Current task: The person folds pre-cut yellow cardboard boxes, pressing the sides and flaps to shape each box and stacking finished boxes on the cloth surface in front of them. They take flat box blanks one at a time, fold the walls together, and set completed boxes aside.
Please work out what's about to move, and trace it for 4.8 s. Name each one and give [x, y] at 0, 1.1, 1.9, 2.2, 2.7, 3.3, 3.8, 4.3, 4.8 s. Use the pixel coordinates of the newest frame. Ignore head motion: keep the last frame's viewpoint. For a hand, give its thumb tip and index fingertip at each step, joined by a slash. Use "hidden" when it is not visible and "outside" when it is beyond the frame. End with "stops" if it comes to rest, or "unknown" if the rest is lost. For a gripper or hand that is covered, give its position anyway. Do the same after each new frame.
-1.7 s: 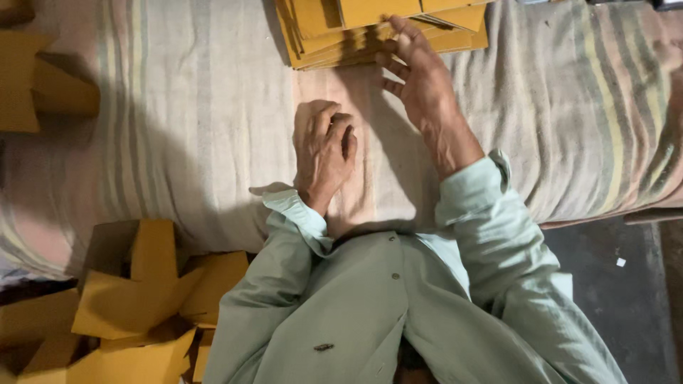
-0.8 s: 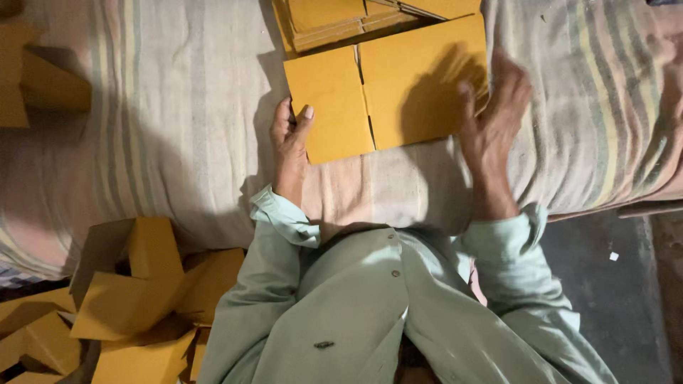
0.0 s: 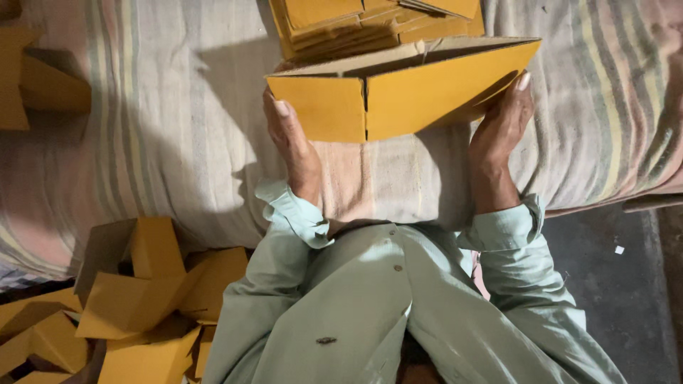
yellow cardboard box: [401, 87] [408, 87] [393, 103] [393, 103] [389, 108] [393, 106] [390, 109] stops
left hand: [280, 107]/[288, 84] [361, 162]/[319, 73] [353, 135]/[295, 68] [350, 136]/[327, 74] [328, 121]/[328, 77] [358, 99]/[348, 55] [348, 89]/[344, 80] [369, 79]/[362, 77] [384, 80]/[373, 78]
right hand: [527, 72]/[498, 79] [527, 93]/[484, 29] [458, 84]/[451, 71] [412, 102]/[428, 55] [382, 82]/[394, 33] [414, 75]/[428, 29] [409, 71]/[424, 58] [402, 67]/[416, 66] [394, 77]/[408, 66]

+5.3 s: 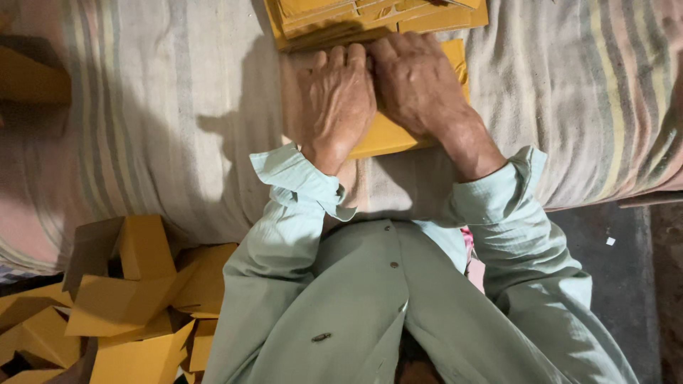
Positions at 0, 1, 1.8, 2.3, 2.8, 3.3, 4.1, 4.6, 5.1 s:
yellow cardboard box: [391, 102] [387, 98] [389, 99] [388, 100] [390, 101] [390, 102] [389, 123] [395, 126] [396, 125]
left hand: [367, 71]/[359, 66] [376, 162]/[349, 75] [380, 156]/[356, 81] [361, 160]/[334, 89] [373, 160]/[338, 87] [380, 163]/[354, 89] [381, 84]/[360, 88] [381, 91]/[367, 91] [386, 85]/[368, 86]
right hand: [372, 74]/[379, 60] [414, 152]/[447, 58] [402, 136]/[414, 67] [426, 147]/[446, 68] [414, 147]/[432, 67] [389, 162]/[404, 76] [392, 83]/[406, 85] [392, 103]/[400, 81] [405, 91]/[418, 87]

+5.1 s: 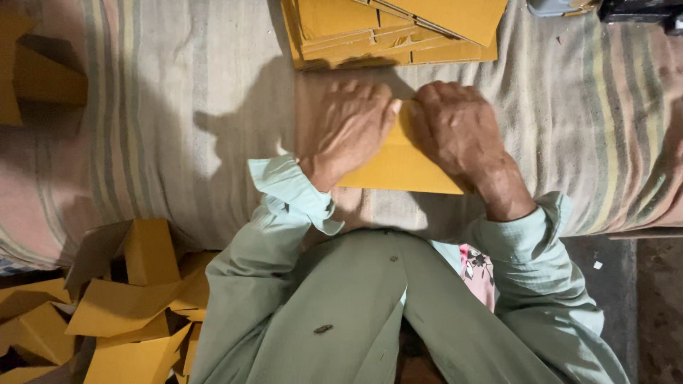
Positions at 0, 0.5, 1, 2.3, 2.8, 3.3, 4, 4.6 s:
left hand: [394, 105]/[376, 104] [380, 100]/[364, 99] [372, 92]/[353, 92] [369, 139]/[365, 92] [377, 146]/[361, 97] [381, 196]/[375, 128] [375, 181]/[387, 124] [351, 135]/[324, 104]
right hand: [413, 113]/[425, 110] [421, 104]/[435, 107] [431, 93]/[444, 103] [440, 129]/[457, 87] [432, 139]/[457, 95] [406, 192]/[432, 124] [395, 190]/[415, 127] [448, 143]/[456, 111]

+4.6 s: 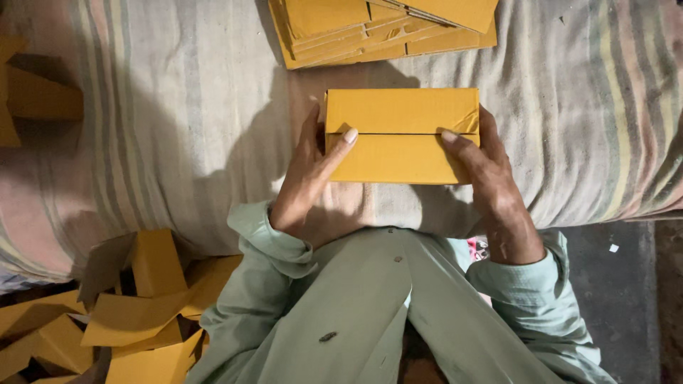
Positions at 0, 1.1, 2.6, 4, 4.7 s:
yellow cardboard box: [401, 134] [408, 121] [389, 121] [391, 136] [393, 132]
left hand: [350, 133]/[321, 103] [374, 175]/[335, 101] [365, 127]/[327, 71] [329, 129]/[332, 95] [359, 122]/[342, 87]
right hand: [449, 136]/[458, 101] [449, 139]/[457, 115] [428, 106]/[446, 69] [394, 107]/[425, 62] [412, 90]/[427, 90]

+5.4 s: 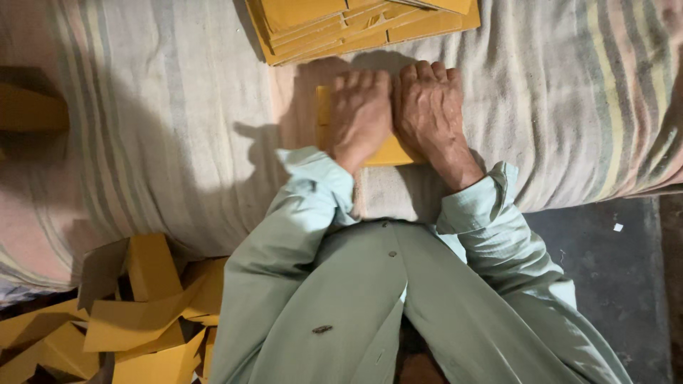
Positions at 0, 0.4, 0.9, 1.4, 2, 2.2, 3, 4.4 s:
left hand: [379, 93]/[379, 86] [360, 77]/[350, 79] [363, 94]/[342, 81] [366, 86]/[358, 85] [366, 82]/[362, 80] [372, 82]/[354, 83] [347, 96]/[336, 65] [369, 99]/[356, 66]
right hand: [398, 87]/[408, 82] [398, 82]/[409, 80] [385, 94]/[406, 85] [379, 93]/[388, 85] [373, 93]/[385, 87] [396, 78]/[411, 76] [409, 92]/[425, 58] [382, 101]/[397, 61]

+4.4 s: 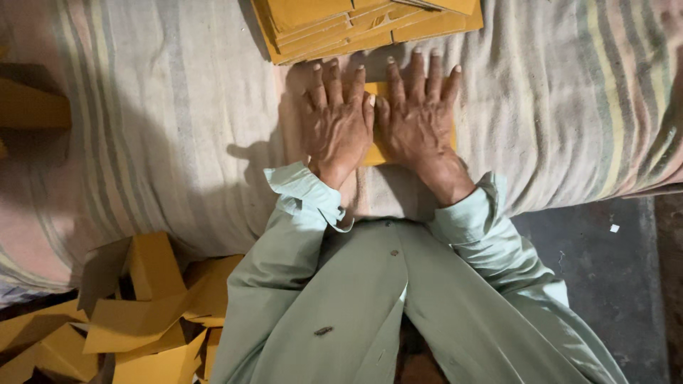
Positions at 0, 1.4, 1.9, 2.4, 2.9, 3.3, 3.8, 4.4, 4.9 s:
left hand: [371, 100]/[357, 67] [361, 102]/[346, 67] [379, 110]/[372, 74] [363, 165]/[368, 107] [374, 165]/[364, 108] [349, 163]/[331, 109] [360, 135]/[335, 94] [360, 117]/[334, 86] [295, 115]/[322, 97]
right hand: [383, 102]/[398, 62] [376, 103]/[394, 63] [392, 109]/[407, 68] [371, 161]/[380, 101] [386, 163]/[404, 100] [418, 163]/[441, 97] [405, 125]/[424, 74] [402, 126]/[444, 79] [443, 114]/[462, 84]

